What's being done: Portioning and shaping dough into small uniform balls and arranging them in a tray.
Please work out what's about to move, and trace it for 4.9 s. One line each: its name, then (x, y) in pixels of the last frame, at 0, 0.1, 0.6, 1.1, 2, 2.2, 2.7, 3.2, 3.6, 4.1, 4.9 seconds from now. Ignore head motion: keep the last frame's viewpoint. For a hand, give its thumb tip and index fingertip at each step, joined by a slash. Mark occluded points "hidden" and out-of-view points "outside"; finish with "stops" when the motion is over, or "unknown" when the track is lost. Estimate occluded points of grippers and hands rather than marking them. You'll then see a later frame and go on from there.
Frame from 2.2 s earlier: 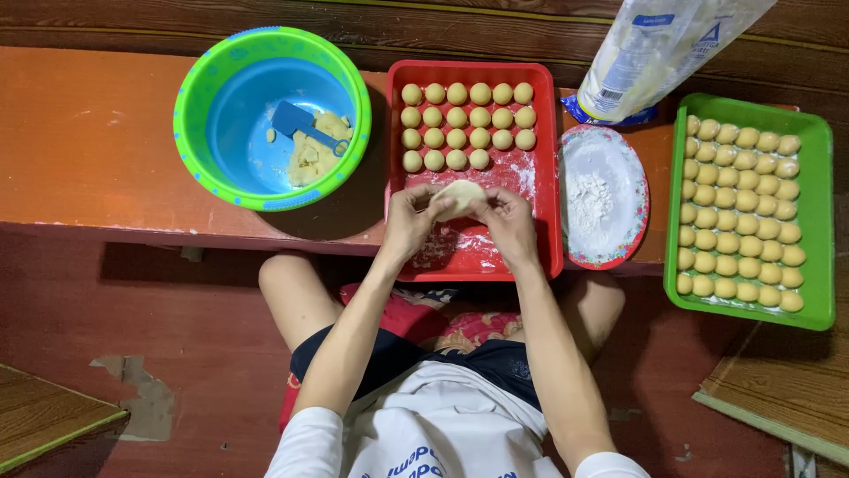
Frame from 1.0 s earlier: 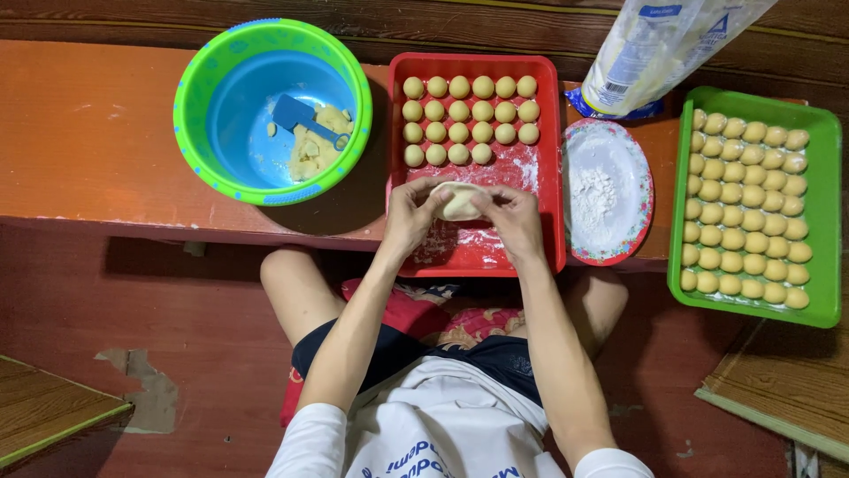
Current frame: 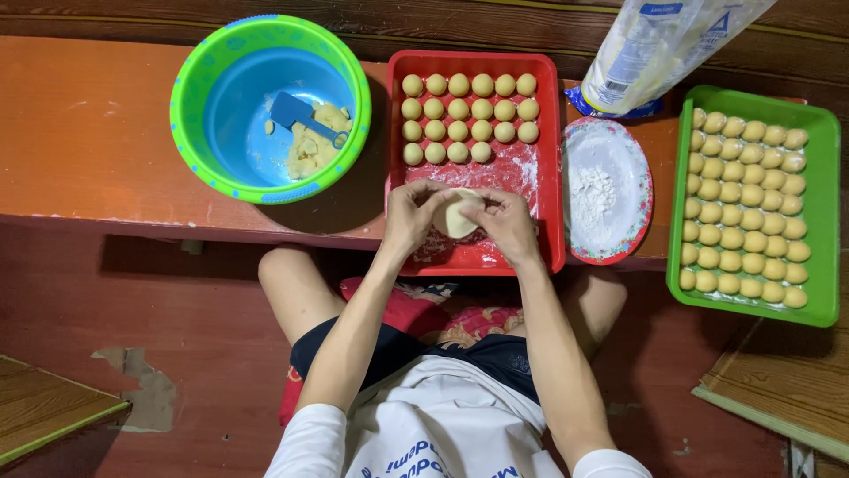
left hand: (454, 191)/(451, 187) (450, 188)/(451, 183) (467, 206)/(464, 191) (461, 205)/(459, 202) (462, 201)/(460, 192) (451, 192)/(452, 190) (469, 213)/(463, 195) (452, 190)/(451, 177) (460, 201)/(455, 190) (456, 194)/(449, 184) (461, 201)/(455, 182)
right hand: (462, 210)/(465, 196) (464, 207)/(466, 196) (474, 197)/(478, 187) (463, 208)/(468, 191) (477, 196)/(482, 186) (456, 218)/(462, 203) (483, 191)/(485, 183) (456, 218)/(464, 202) (465, 205)/(469, 194) (486, 192)/(485, 182) (481, 193)/(482, 184)

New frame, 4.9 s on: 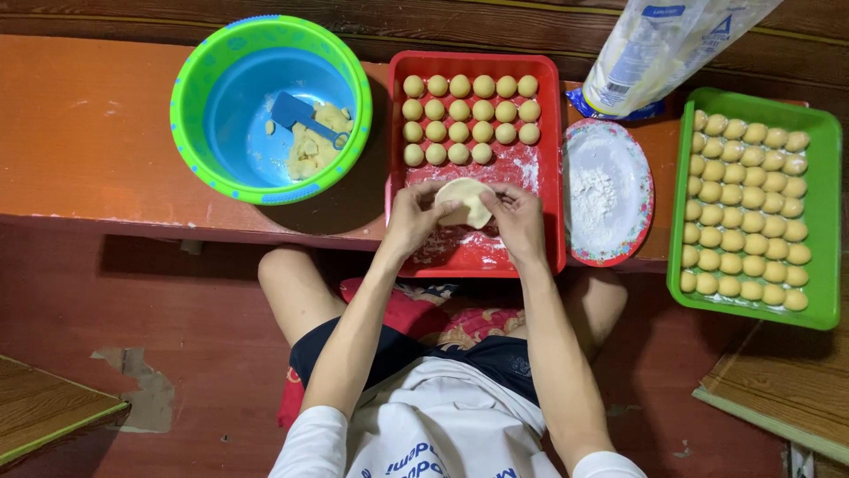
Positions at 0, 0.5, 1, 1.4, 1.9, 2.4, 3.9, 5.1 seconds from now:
pale yellow piece of dough: (464, 202) (464, 214) (454, 207) (459, 206) (460, 215) (463, 204) (471, 213) (485, 194)
left hand: (461, 202)/(455, 183) (467, 210)/(461, 191) (449, 188)/(447, 183) (448, 189)/(444, 179) (452, 192)/(449, 185) (466, 212)/(460, 194) (472, 226)/(470, 211) (423, 166)/(444, 166)
right hand: (481, 194)/(483, 185) (474, 200)/(473, 192) (455, 223)/(461, 212) (477, 195)/(474, 190) (471, 205)/(474, 192) (478, 192)/(480, 187) (485, 189)/(487, 180) (487, 178)/(482, 167)

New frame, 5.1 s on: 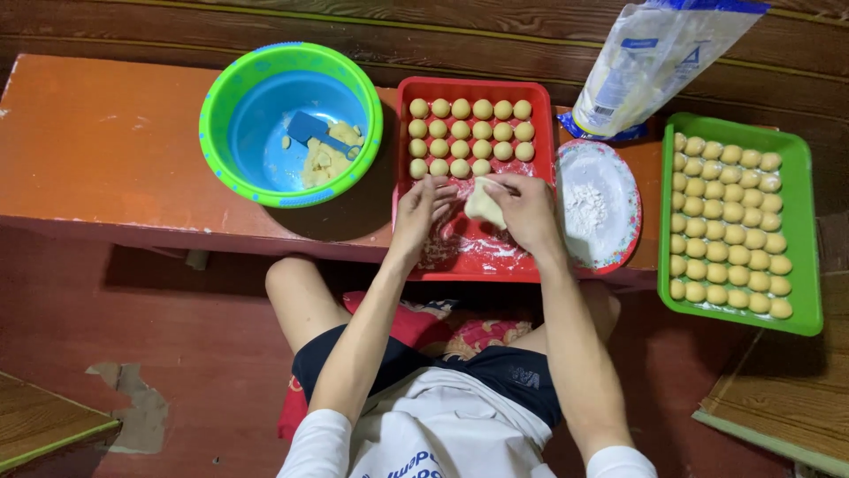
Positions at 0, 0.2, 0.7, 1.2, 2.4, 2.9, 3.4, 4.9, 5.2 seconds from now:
pale yellow piece of dough: (484, 202) (458, 214) (440, 219) (440, 214) (433, 209) (434, 212) (447, 217) (450, 227) (449, 240)
left hand: (428, 174)/(446, 177) (403, 179)/(471, 183) (383, 184)/(449, 165) (381, 187)/(445, 163) (376, 184)/(428, 155) (380, 182)/(443, 156) (388, 177)/(474, 168) (402, 182)/(479, 175) (414, 183)/(486, 176)
right hand: (486, 187)/(481, 177) (464, 186)/(459, 175) (436, 261)/(434, 235) (445, 231)/(453, 220) (445, 225)/(460, 188) (451, 218)/(460, 180) (464, 217)/(469, 179) (453, 231)/(449, 203) (430, 215)/(462, 240)

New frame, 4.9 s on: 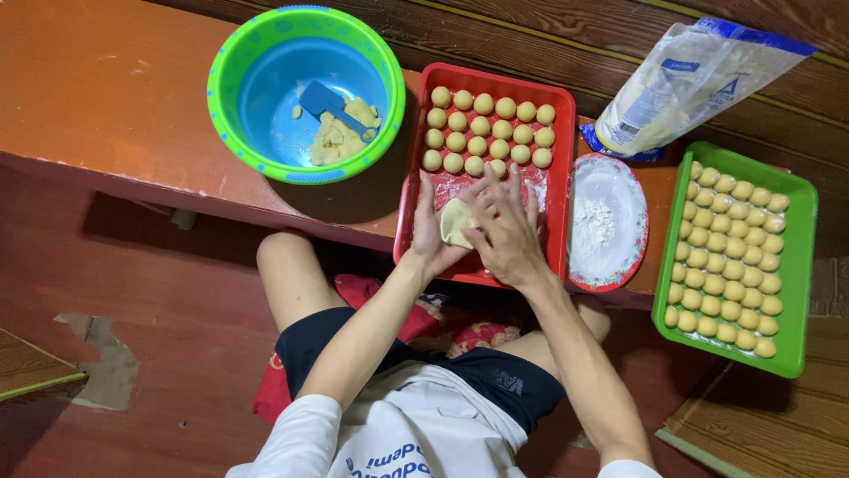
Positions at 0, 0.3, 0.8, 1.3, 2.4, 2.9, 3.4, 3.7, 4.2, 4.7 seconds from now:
left hand: (416, 169)/(495, 174) (431, 174)/(503, 176) (402, 167)/(483, 161) (392, 173)/(469, 157) (377, 173)/(458, 147) (394, 168)/(485, 159) (394, 169)/(489, 162) (390, 171)/(483, 155) (403, 169)/(486, 159) (407, 167)/(494, 166)
right hand: (460, 228)/(460, 198) (440, 208)/(468, 238) (449, 206)/(469, 217) (432, 235)/(449, 234) (463, 225)/(479, 187) (475, 242)/(474, 230) (462, 222)/(484, 202) (475, 212)/(492, 217) (468, 222)/(483, 224) (470, 211)/(476, 192)

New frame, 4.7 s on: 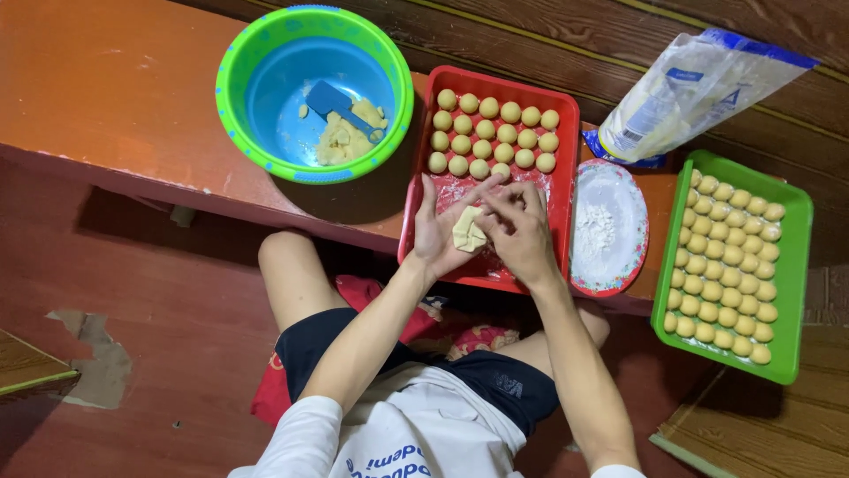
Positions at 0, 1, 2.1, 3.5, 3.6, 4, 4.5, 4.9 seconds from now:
pale yellow piece of dough: (468, 230) (463, 235) (461, 221) (459, 225) (465, 228) (468, 230) (464, 219) (459, 215)
left hand: (416, 173)/(501, 174) (418, 171)/(497, 177) (398, 183)/(467, 152) (424, 177)/(478, 170) (435, 176)/(491, 177) (429, 173)/(503, 182) (413, 175)/(483, 169) (438, 177)/(478, 169)
right hand: (476, 218)/(482, 199) (466, 234)/(468, 224) (440, 239)/(468, 228) (457, 249)/(467, 221) (468, 248)/(469, 230) (469, 233)/(490, 221) (456, 233)/(471, 220) (451, 216)/(477, 214)

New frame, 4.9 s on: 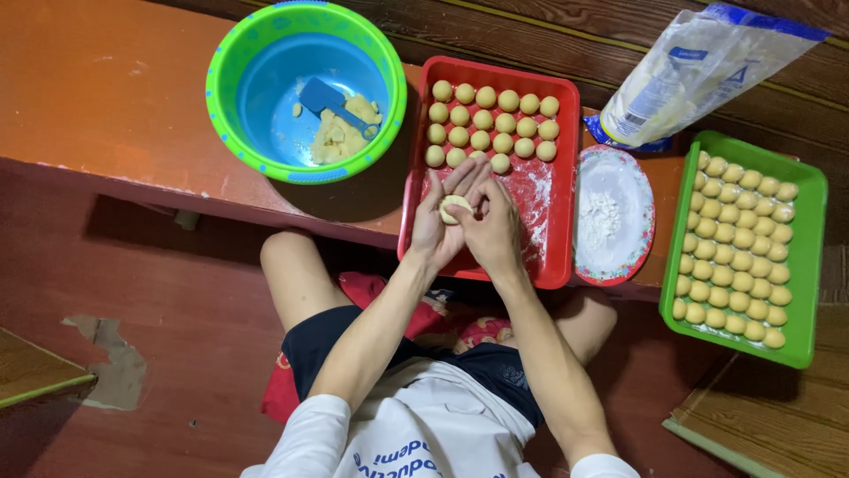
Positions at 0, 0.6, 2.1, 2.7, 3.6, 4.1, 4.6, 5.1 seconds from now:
pale yellow piece of dough: (455, 208) (451, 214) (465, 239) (456, 231) (450, 224) (453, 224) (469, 243) (452, 231)
left hand: (432, 171)/(472, 160) (425, 179)/(466, 164) (434, 193)/(499, 198) (392, 192)/(465, 173) (422, 188)/(458, 169) (427, 187)/(469, 172) (457, 196)/(496, 190) (398, 189)/(468, 175)
right hand: (447, 210)/(473, 207) (448, 243)/(456, 209) (466, 240)/(465, 200) (447, 256)/(454, 232) (456, 221)/(473, 219) (450, 248)/(451, 222) (472, 235)/(473, 216) (448, 253)/(451, 228)

